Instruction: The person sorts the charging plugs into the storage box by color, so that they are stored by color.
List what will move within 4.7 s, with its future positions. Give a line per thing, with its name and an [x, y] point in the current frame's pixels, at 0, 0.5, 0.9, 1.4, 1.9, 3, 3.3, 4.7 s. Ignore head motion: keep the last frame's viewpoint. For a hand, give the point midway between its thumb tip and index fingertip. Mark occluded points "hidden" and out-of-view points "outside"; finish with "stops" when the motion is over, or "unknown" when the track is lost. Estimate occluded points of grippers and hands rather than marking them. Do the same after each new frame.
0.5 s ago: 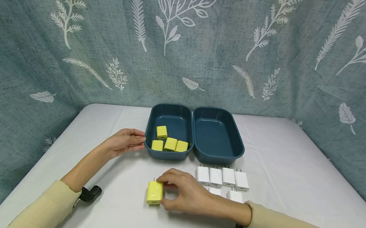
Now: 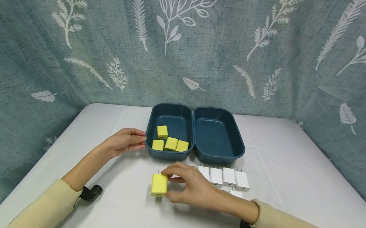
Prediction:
yellow charging plug: [159, 185] [164, 173] [171, 155] [178, 138] [177, 129] stops
right hand: [169, 182] [173, 170] [180, 153] [186, 137] [185, 127] [179, 123] [180, 122] [206, 140]

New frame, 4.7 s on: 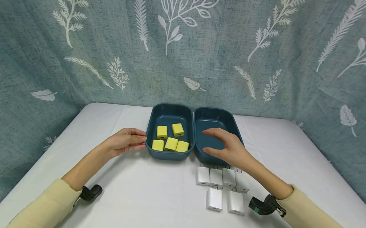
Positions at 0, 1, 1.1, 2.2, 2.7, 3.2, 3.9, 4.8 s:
white charging plug: [236, 203] [236, 203] [236, 203] [235, 202] [235, 203] [232, 189] [223, 158] [216, 147]
right hand: [206, 141] [235, 177] [235, 179] [237, 199] [237, 200] [237, 188] [229, 158] [219, 147]

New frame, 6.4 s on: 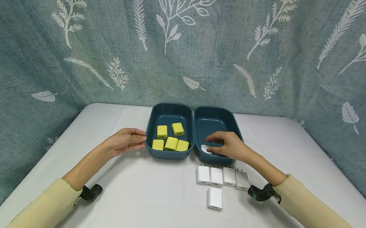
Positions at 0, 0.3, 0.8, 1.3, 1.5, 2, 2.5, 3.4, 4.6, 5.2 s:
white charging plug: [242, 181] [242, 181] [242, 181] [242, 181] [242, 181] [242, 181] [242, 180] [248, 180] [240, 160] [231, 149]
right hand: [210, 144] [216, 143] [229, 146] [240, 157] [242, 161] [245, 176] [245, 181] [253, 181] [246, 164] [237, 152]

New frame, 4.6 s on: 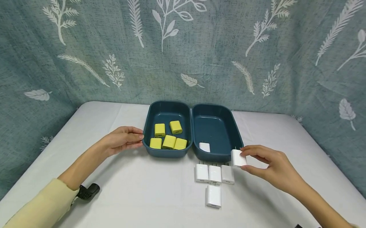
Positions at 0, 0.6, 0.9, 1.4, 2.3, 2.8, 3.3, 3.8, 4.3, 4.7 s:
white charging plug: [238, 158] [230, 148] [226, 144] [223, 142] [215, 144] [218, 148] stops
right hand: [245, 162] [235, 150] [231, 145] [227, 142] [219, 142] [220, 140] [225, 143] [230, 151] [233, 157] [233, 164]

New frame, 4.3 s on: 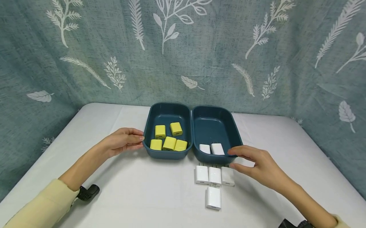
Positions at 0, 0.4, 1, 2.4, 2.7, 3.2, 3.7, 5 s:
white charging plug: [228, 176] [228, 176] [228, 176] [230, 177] [231, 176] [234, 168] [236, 154] [227, 147]
right hand: [232, 158] [233, 166] [232, 173] [234, 178] [236, 177] [240, 170] [242, 156] [235, 143]

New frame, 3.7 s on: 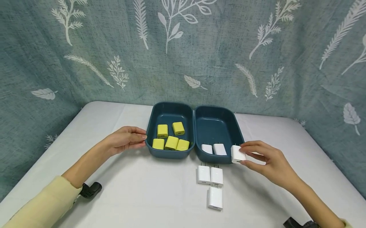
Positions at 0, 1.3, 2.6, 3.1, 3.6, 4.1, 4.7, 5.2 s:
white charging plug: [238, 155] [230, 148] stops
right hand: [244, 157] [237, 143] [237, 152] [233, 161] [225, 172] [222, 177] [224, 177] [228, 176]

